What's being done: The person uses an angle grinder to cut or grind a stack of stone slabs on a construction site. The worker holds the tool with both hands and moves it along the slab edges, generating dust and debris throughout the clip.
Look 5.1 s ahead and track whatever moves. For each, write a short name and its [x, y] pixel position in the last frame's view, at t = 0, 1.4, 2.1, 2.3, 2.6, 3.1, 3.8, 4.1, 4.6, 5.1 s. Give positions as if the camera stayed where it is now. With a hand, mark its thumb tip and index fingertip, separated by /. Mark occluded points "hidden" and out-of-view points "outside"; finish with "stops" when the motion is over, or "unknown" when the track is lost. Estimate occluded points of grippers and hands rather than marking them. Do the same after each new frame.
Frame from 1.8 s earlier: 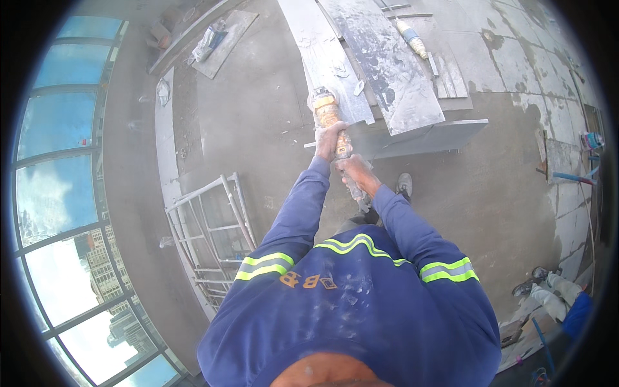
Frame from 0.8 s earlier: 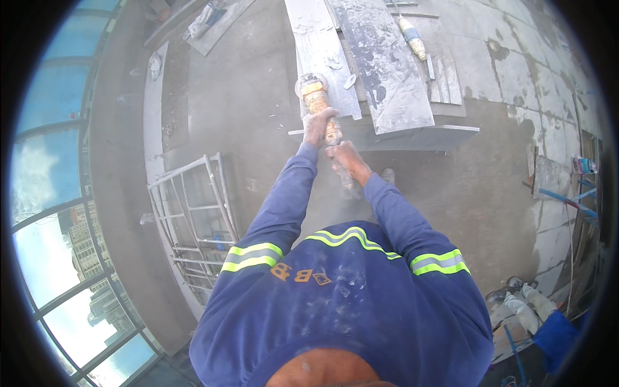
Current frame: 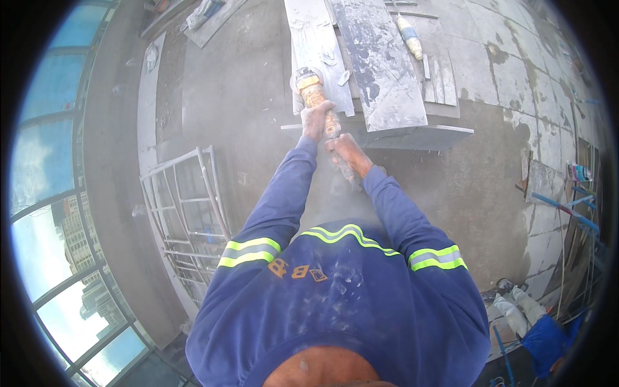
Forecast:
orange angle grinder: [316, 103] [320, 106] [302, 134] [298, 138] [298, 138] [293, 144] [282, 142] [287, 144] [284, 147] [290, 136]
left hand: [332, 104]/[328, 107] [333, 105]/[329, 108] [316, 140]/[315, 137] [310, 149]/[310, 145] [314, 150]/[311, 143] [295, 171]/[301, 146] [270, 165]/[284, 142] [278, 161]/[293, 143] [269, 158]/[281, 154] [277, 148]/[284, 149]
right hand: [326, 146]/[327, 149] [332, 148]/[334, 150] [307, 178]/[306, 179] [301, 186]/[301, 188] [294, 189]/[297, 191] [274, 180]/[277, 179] [245, 154]/[246, 151] [242, 145]/[242, 145] [248, 125]/[247, 124] [261, 111]/[260, 112]

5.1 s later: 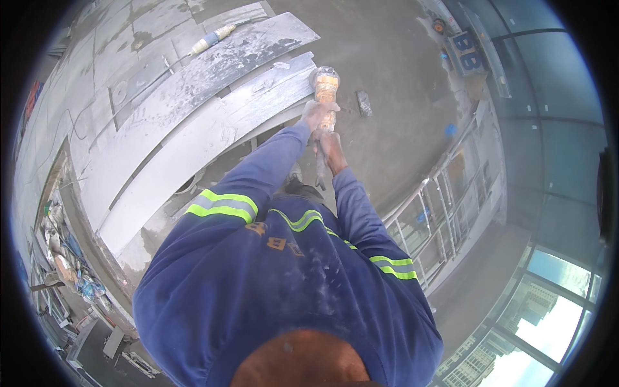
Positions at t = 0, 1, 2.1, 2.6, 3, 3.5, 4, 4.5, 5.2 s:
orange angle grinder: [325, 100] [319, 101] [318, 102] [325, 97] [317, 100] [324, 96] [304, 107] [318, 107] [326, 103]
left hand: [338, 108]/[334, 109] [330, 112]/[326, 112] [328, 112]/[323, 115] [338, 106]/[332, 109] [330, 110]/[326, 112] [334, 106]/[329, 108] [316, 118]/[313, 118] [329, 119]/[322, 121] [337, 117]/[328, 119]
right hand: [313, 135]/[312, 139] [305, 139]/[304, 142] [303, 139]/[302, 141] [314, 133]/[313, 135] [306, 138]/[305, 140] [311, 134]/[309, 136] [292, 150]/[293, 151] [309, 150]/[309, 152] [321, 149]/[320, 150]

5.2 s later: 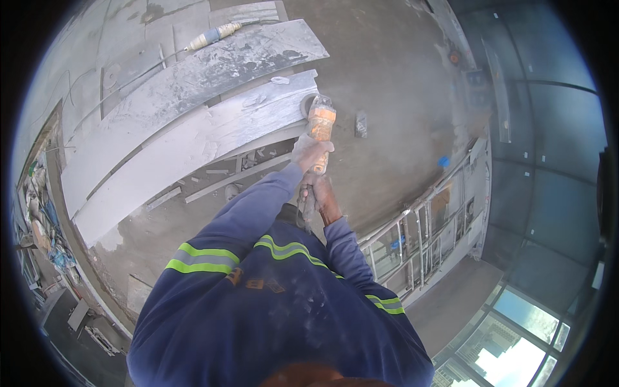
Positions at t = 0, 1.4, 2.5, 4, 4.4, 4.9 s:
orange angle grinder: [320, 131] [319, 133] [305, 136] [301, 135] [304, 134] [315, 131]
left hand: [329, 147]/[319, 146] [329, 147]/[319, 143] [316, 150]/[310, 147] [313, 146]/[309, 143] [317, 147]/[312, 143] [327, 146]/[323, 142]
right hand: [304, 179]/[303, 181] [303, 179]/[302, 181] [287, 183]/[288, 184] [290, 181]/[287, 182] [293, 182]/[291, 182] [299, 179]/[298, 179]

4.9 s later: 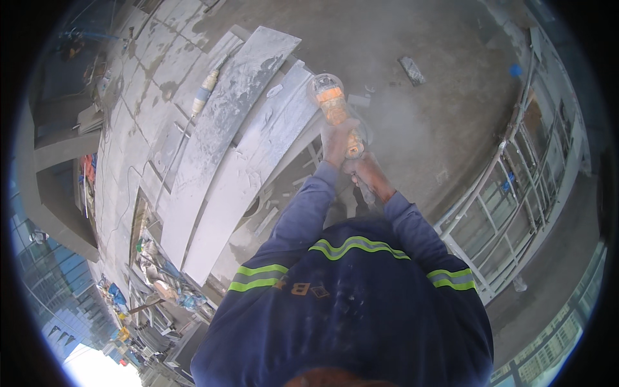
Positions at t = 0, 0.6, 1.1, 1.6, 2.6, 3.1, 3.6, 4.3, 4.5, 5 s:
orange angle grinder: [338, 115] [338, 116] [330, 134] [332, 131] [326, 142] [327, 139] [327, 143] [330, 141] [334, 135] [321, 145]
left hand: [356, 124]/[352, 122] [354, 123]/[350, 121] [348, 140]/[343, 138] [350, 138]/[345, 136] [342, 148]/[337, 146] [346, 146]/[340, 143] [344, 147]/[339, 145] [347, 145]/[343, 143] [351, 141]/[346, 140] [340, 149]/[337, 147]
right hand: [346, 170]/[347, 169] [347, 168]/[348, 170] [343, 183]/[345, 185] [344, 181]/[345, 184] [337, 193]/[337, 192] [339, 190]/[339, 189] [338, 191]/[341, 194] [341, 189]/[343, 192] [345, 185]/[347, 187] [340, 194]/[342, 195]

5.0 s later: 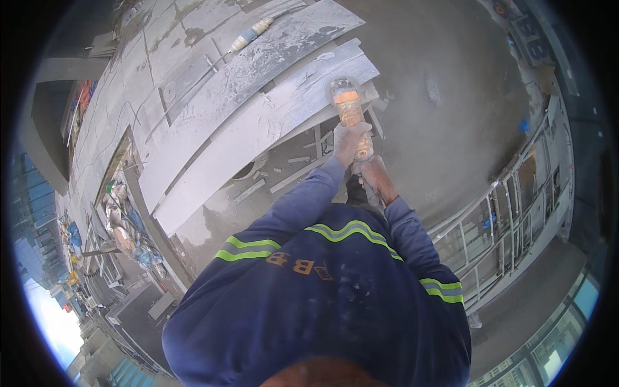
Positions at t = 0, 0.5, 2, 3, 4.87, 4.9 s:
orange angle grinder: [352, 117] [343, 118] [327, 124] [316, 131] [336, 123] [337, 120]
left hand: [369, 125]/[365, 124] [358, 127]/[354, 125] [343, 134]/[340, 134] [333, 142]/[331, 141] [349, 132]/[345, 133] [352, 129]/[347, 130]
right hand: [355, 169]/[357, 170] [344, 170]/[344, 172] [326, 176]/[326, 178] [315, 183]/[316, 186] [333, 175]/[335, 176] [335, 172]/[337, 174]

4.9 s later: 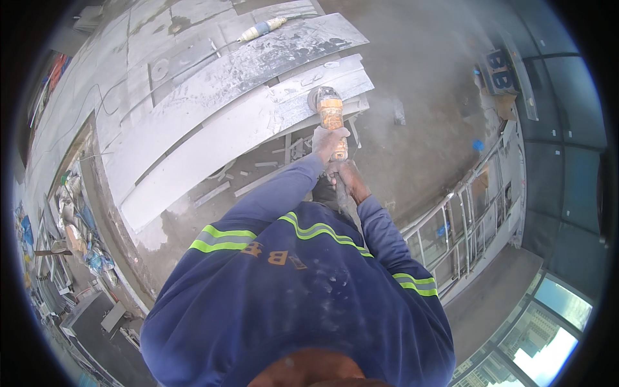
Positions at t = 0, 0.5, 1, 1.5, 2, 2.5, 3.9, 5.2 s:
orange angle grinder: [333, 122] [352, 117] [329, 126] [336, 126] [331, 129] [341, 122] [352, 117] [343, 121]
left hand: [343, 133]/[337, 133] [363, 127]/[356, 126] [344, 134]/[340, 134] [351, 134]/[345, 135] [344, 139]/[338, 140] [355, 133]/[347, 134] [364, 128]/[357, 127] [357, 131]/[349, 129]
right hand: [327, 169]/[328, 171] [349, 162]/[350, 164] [330, 173]/[331, 174] [335, 172]/[335, 174] [331, 177]/[332, 179] [341, 170]/[343, 171] [355, 163]/[356, 164] [343, 168]/[345, 172]

